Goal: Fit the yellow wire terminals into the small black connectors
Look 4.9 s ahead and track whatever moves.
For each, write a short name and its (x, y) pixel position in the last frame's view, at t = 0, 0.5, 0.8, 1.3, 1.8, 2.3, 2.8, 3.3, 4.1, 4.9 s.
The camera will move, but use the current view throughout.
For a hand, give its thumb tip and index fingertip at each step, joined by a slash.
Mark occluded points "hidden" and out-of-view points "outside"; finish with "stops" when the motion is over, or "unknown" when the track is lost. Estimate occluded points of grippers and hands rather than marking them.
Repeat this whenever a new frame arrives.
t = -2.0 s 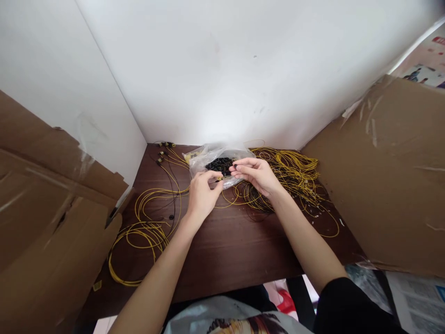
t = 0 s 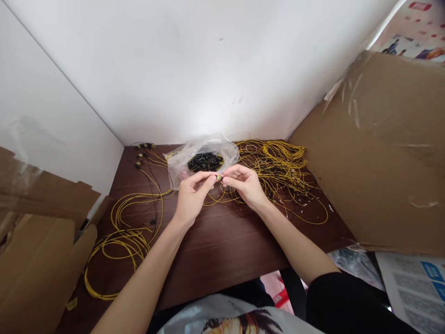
small black connector: (221, 177) (220, 177) (220, 177) (220, 178) (220, 178) (220, 179) (221, 178) (221, 177) (224, 179) (196, 162)
thin yellow wire: (218, 201) (219, 201) (219, 202) (218, 202) (219, 204) (219, 207) (218, 208) (218, 208) (218, 207) (212, 189)
left hand: (217, 177)/(220, 175) (218, 178)/(220, 175) (217, 179)/(219, 175) (216, 178)/(218, 176) (219, 181)/(220, 177) (219, 182)/(221, 179) (219, 180)/(221, 176) (221, 182)/(221, 177) (221, 183)/(225, 175) (198, 167)/(198, 164)
right hand: (223, 181)/(225, 175) (224, 180)/(225, 175) (222, 180)/(225, 177) (223, 180)/(222, 180) (223, 181)/(222, 183) (223, 183)/(221, 186) (222, 179)/(224, 177) (223, 179)/(226, 176) (223, 182)/(216, 180) (216, 198)/(214, 202)

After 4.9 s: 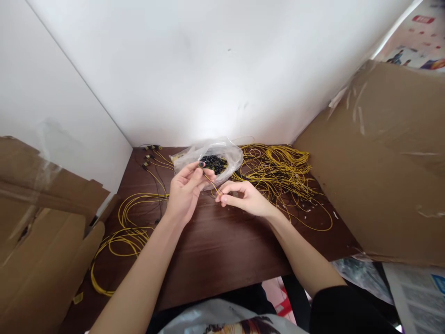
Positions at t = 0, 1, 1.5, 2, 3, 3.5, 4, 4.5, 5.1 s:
small black connector: (202, 164) (155, 161) (166, 160) (153, 159) (129, 183) (120, 188) (121, 188) (106, 203) (116, 171)
thin yellow wire: (217, 190) (286, 175) (284, 231) (209, 307) (169, 306) (170, 300) (176, 299) (166, 302) (176, 267)
bunch of wired black connectors: (147, 161) (147, 161) (147, 161) (146, 163) (144, 165) (122, 186) (124, 189) (107, 203) (125, 170)
left hand: (204, 169)/(204, 166) (158, 158)/(158, 158) (167, 162)/(165, 160) (155, 162)/(157, 157) (127, 190)/(133, 182) (118, 185)/(117, 182) (123, 190)/(119, 184) (135, 189)/(137, 179) (128, 160)/(132, 160)

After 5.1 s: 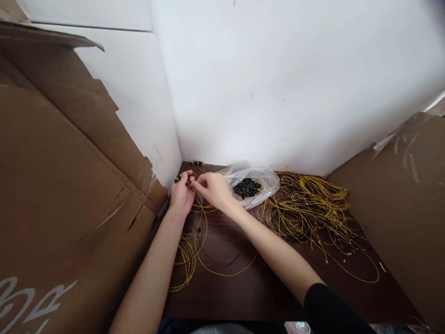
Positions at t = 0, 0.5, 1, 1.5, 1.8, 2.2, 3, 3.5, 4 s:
small black connector: (177, 179) (176, 182) (184, 183) (189, 171) hidden hidden hidden hidden hidden
bunch of wired black connectors: (185, 180) (178, 182) (185, 184) (189, 171) (190, 171) stops
small black connector: hidden hidden hidden (215, 156) (216, 166) (219, 170) hidden hidden hidden
left hand: (186, 171)/(190, 172) (187, 174)/(190, 177) (192, 179)/(195, 179) (192, 172)/(195, 169) (199, 169)/(204, 166) (221, 169)/(220, 166) (235, 199)/(238, 199) (236, 202)/(239, 201) (238, 198)/(240, 198)
right hand: (194, 182)/(196, 188) (203, 161)/(203, 162) (206, 157)/(206, 158) (220, 156)/(216, 154) (219, 167)/(214, 165) (218, 171)/(217, 169) (253, 199)/(248, 195) (251, 199)/(245, 197) (249, 198)/(245, 199)

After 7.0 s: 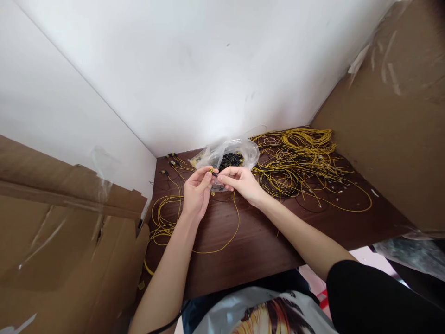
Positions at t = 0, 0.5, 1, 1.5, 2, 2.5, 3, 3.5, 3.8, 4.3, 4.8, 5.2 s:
small black connector: (214, 172) (214, 171) (188, 166) (168, 166) (192, 168) (220, 171) (219, 171) (215, 169) (217, 170) (220, 170) stops
small yellow connector clip: (211, 170) (211, 170) (184, 163) (165, 163) (191, 164) (216, 172) (217, 172) (218, 170) (220, 168) hidden hidden hidden
left hand: (215, 174)/(212, 168) (215, 174)/(211, 168) (187, 163)/(185, 163) (165, 164)/(166, 164) (192, 166)/(191, 163) (217, 175)/(216, 170) (218, 175)/(213, 170) (219, 176)/(214, 166) (220, 177)/(214, 168) (222, 177)/(218, 171) (220, 176)/(219, 176) (219, 176)/(219, 177)
right hand: (217, 178)/(219, 180) (219, 174)/(219, 178) (221, 186)/(219, 186) (222, 190)/(218, 190) (220, 179)/(218, 177) (225, 171)/(220, 170) (223, 173)/(222, 170) (233, 165)/(233, 162) (230, 164)/(227, 164) (225, 169)/(225, 165) stops

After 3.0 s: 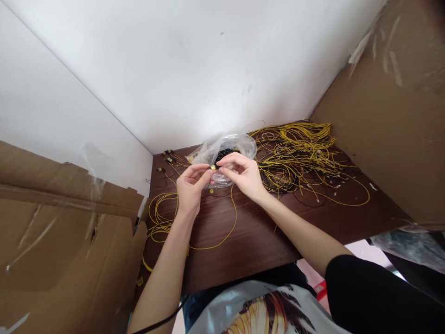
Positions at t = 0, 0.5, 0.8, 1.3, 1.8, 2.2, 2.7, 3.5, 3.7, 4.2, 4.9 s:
small yellow connector clip: (213, 168) (214, 166) (216, 164) hidden hidden hidden hidden (221, 169) (225, 163) hidden hidden
right hand: (219, 169)/(218, 166) (229, 161)/(229, 158) (226, 160)/(223, 160) (221, 165)/(221, 161) (223, 165)/(223, 160) (221, 165)/(222, 161) (216, 170)/(216, 167) (221, 160)/(220, 177) (225, 157)/(218, 166) (215, 170)/(218, 171) (219, 167)/(220, 171)

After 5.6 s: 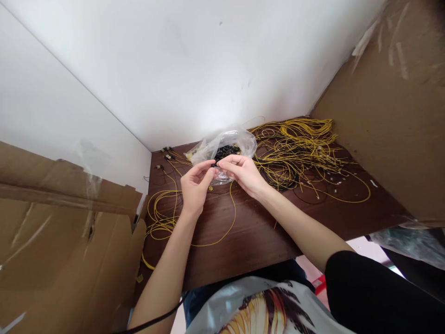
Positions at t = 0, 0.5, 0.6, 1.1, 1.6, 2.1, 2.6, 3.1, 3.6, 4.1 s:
small black connector: (213, 165) (212, 165) (212, 164) (209, 164) (202, 165) (201, 163) (215, 175) (218, 174) (206, 165) (215, 170)
small yellow connector clip: hidden hidden hidden (266, 156) (265, 160) hidden hidden hidden hidden (252, 178)
thin black wire: (218, 166) (224, 160) (230, 155) (261, 134) (258, 136) (245, 138) (198, 89) (196, 125) (200, 126) (207, 128)
left hand: (217, 170)/(215, 162) (216, 169)/(214, 161) (215, 169)/(214, 162) (212, 168)/(210, 161) (206, 168)/(203, 162) (204, 167)/(204, 161) (214, 177)/(221, 170) (215, 176)/(224, 170) (206, 169)/(211, 161) (214, 171)/(215, 164)
right hand: (219, 164)/(220, 166) (224, 157)/(224, 161) (229, 153)/(229, 157) (266, 126)/(262, 140) (269, 128)/(266, 134) (254, 132)/(252, 137) (196, 77)/(200, 89) (199, 133)/(199, 136) (185, 93)/(187, 112) (245, 158)/(247, 158)

